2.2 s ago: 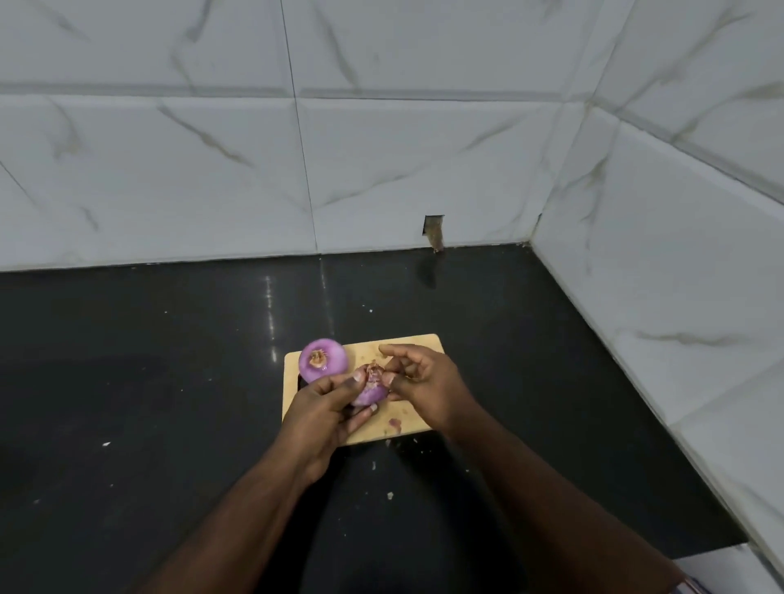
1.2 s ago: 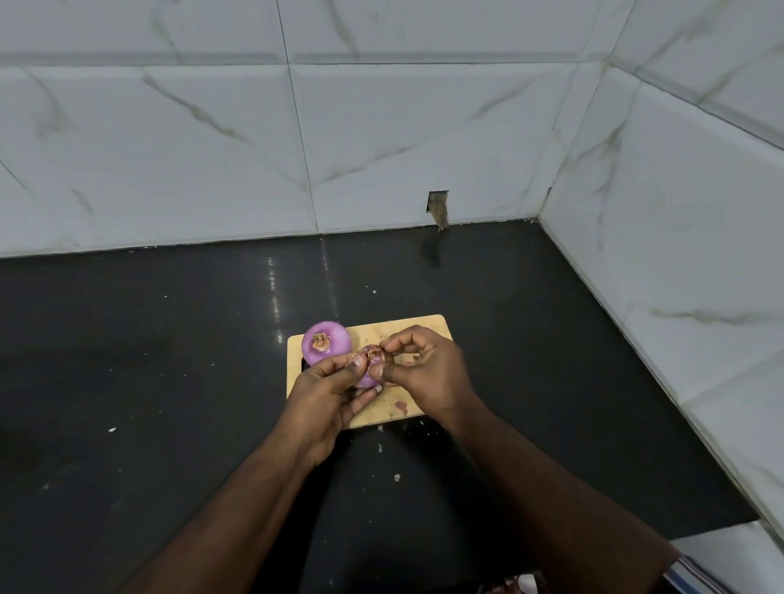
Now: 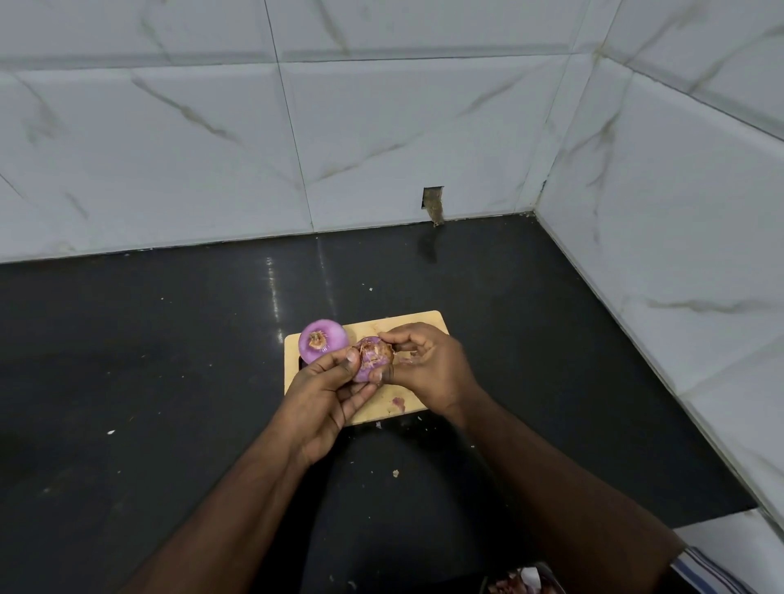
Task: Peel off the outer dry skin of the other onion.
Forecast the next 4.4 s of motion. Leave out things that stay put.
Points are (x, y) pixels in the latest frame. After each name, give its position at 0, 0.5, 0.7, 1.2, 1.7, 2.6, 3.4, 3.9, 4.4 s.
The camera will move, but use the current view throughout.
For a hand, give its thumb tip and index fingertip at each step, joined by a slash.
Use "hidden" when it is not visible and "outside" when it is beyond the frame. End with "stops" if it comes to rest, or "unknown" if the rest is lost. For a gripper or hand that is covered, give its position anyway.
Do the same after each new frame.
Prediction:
right hand: (371, 375)/(381, 337) (371, 369)/(376, 323) (370, 366)/(373, 333) (369, 374)/(382, 348) (371, 372)/(382, 353) (389, 353)/(384, 340) (397, 342)/(398, 348) (399, 346)/(392, 347) (403, 362)/(402, 355)

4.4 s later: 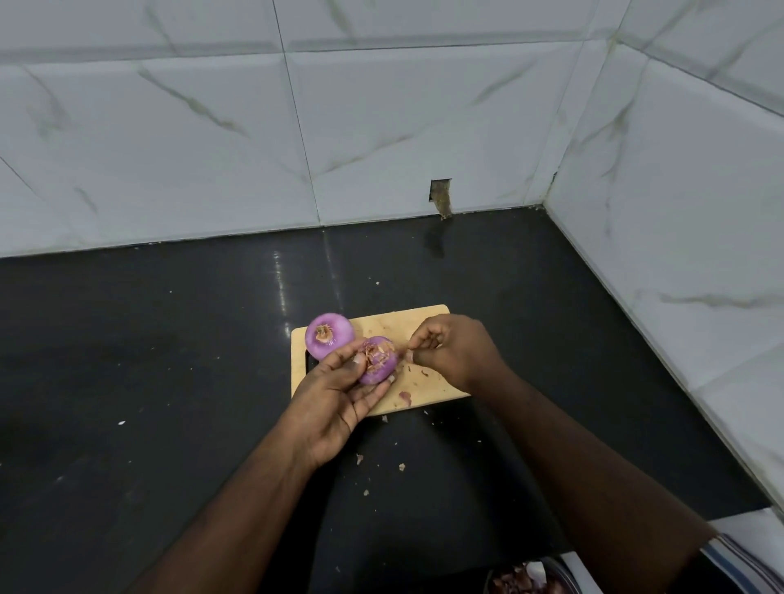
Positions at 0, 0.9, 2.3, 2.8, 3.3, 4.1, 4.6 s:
left hand: (366, 361)/(373, 345) (374, 361)/(378, 338) (377, 354)/(382, 342) (370, 359)/(376, 341) (376, 373)/(373, 337) (380, 374)/(380, 346) (367, 365)/(376, 349)
right hand: (410, 356)/(409, 349) (384, 363)/(386, 346) (389, 361)/(386, 339) (406, 344)/(393, 336) (386, 347)/(387, 336) (406, 339)/(397, 329) (389, 356)/(383, 334)

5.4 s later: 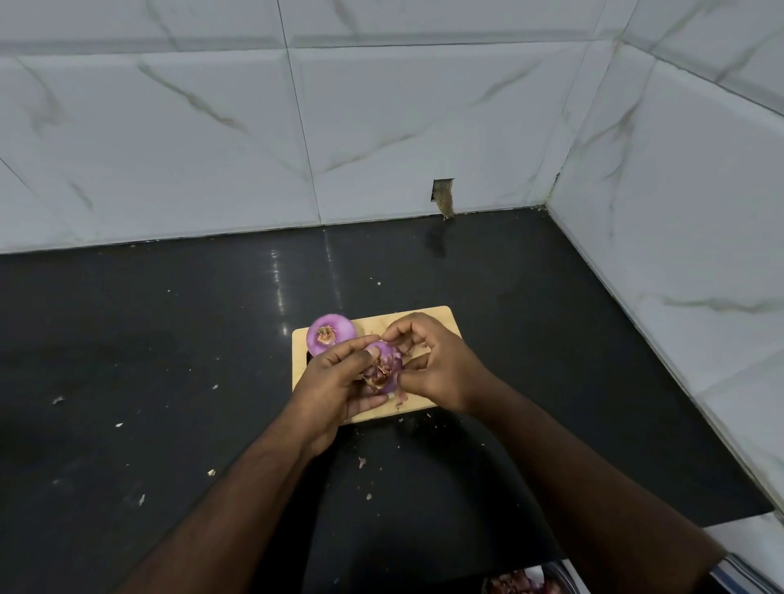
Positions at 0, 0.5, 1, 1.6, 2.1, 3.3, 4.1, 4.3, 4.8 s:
left hand: (374, 352)/(384, 343) (376, 353)/(390, 356) (373, 346)/(387, 353) (366, 349)/(384, 353) (399, 389)/(391, 349) (379, 348)/(388, 343) (389, 348)/(394, 346) (389, 349)/(394, 346) (374, 341)/(386, 345)
right hand: (396, 377)/(388, 340) (397, 381)/(392, 358) (393, 372)/(386, 355) (413, 352)/(413, 350) (396, 372)/(380, 353) (384, 392)/(392, 348) (390, 395)/(398, 364) (392, 393)/(409, 371) (411, 361)/(412, 347)

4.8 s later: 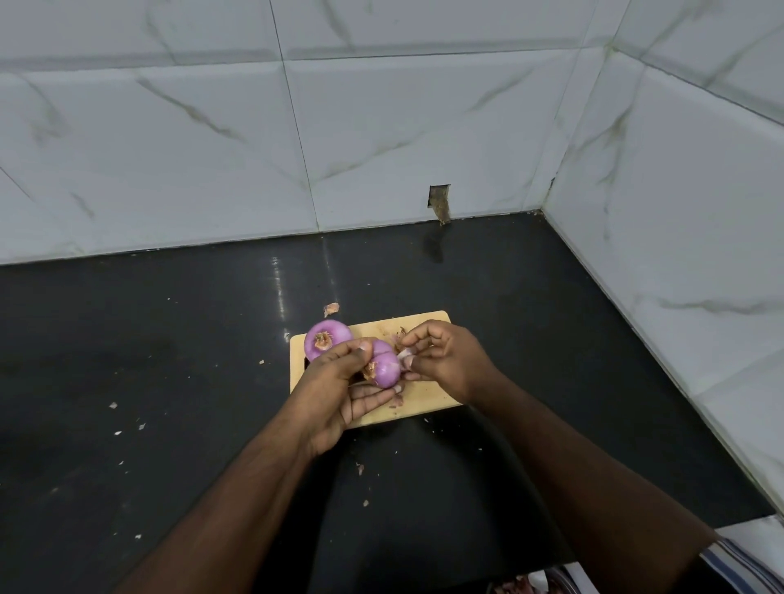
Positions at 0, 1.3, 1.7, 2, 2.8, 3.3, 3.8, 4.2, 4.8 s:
left hand: (371, 347)/(383, 350) (373, 345)/(381, 349) (374, 350)/(383, 353) (376, 345)/(386, 351) (377, 339)/(386, 352) (359, 329)/(375, 348) (367, 352)/(374, 356) stops
right hand: (408, 366)/(409, 352) (376, 388)/(393, 362) (381, 393)/(391, 358) (378, 390)/(388, 356) (388, 378)/(420, 367) (407, 371)/(403, 361) (377, 364)/(371, 334) (373, 379)/(368, 348) (388, 356)/(384, 349)

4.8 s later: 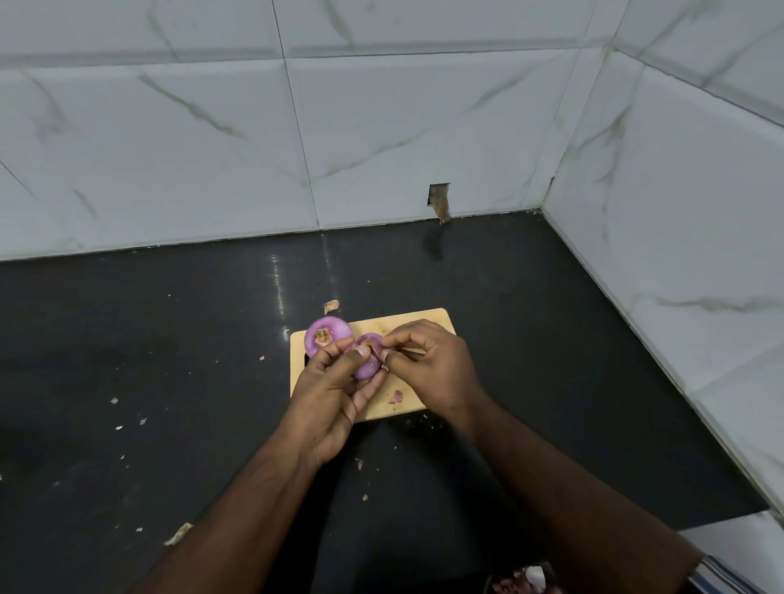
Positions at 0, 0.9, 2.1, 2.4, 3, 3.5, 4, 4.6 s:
left hand: (371, 350)/(371, 340) (375, 342)/(387, 340) (374, 341)/(388, 343) (366, 341)/(385, 353) (369, 339)/(386, 347) (394, 380)/(376, 340) (381, 359)/(372, 332) (387, 376)/(376, 351)
right hand: (388, 352)/(383, 345) (390, 353)/(389, 345) (394, 341)/(392, 349) (406, 341)/(401, 350) (387, 358)/(388, 340) (411, 327)/(405, 322) (385, 361)/(385, 326) (410, 332)/(404, 335)

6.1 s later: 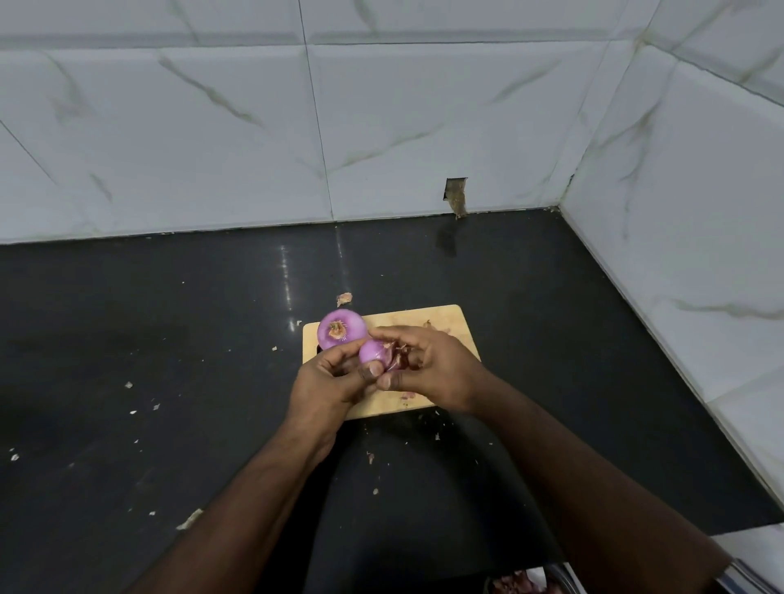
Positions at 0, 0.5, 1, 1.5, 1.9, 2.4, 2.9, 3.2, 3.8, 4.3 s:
split red onion: (381, 358) (363, 376) (349, 376) (348, 380) (344, 376) stops
bunch of onion peels: (431, 355) (431, 355) (414, 354) (420, 356) (425, 357) (406, 361) (418, 337) (425, 322) (444, 318) (411, 325)
small flake of dry onion skin: (344, 299) (344, 299) (344, 299) (344, 299) (344, 299) (344, 299) (343, 298) (344, 286) (346, 261) hidden
left hand: (384, 367)/(378, 345) (348, 360)/(347, 350) (368, 386)/(346, 354) (367, 391)/(345, 360) (365, 381)/(341, 342) (326, 298)/(339, 288) (341, 299)/(337, 292) (345, 296)/(346, 298) (347, 261)/(343, 271) (402, 318)/(418, 305)
right hand: (380, 380)/(372, 334) (354, 398)/(353, 353) (393, 388)/(411, 318) (391, 369)/(389, 367) (424, 371)/(428, 318) (406, 356)/(399, 350) (412, 355)/(402, 352) (434, 331)/(426, 328) (434, 325)/(427, 322) (398, 342)/(384, 320)

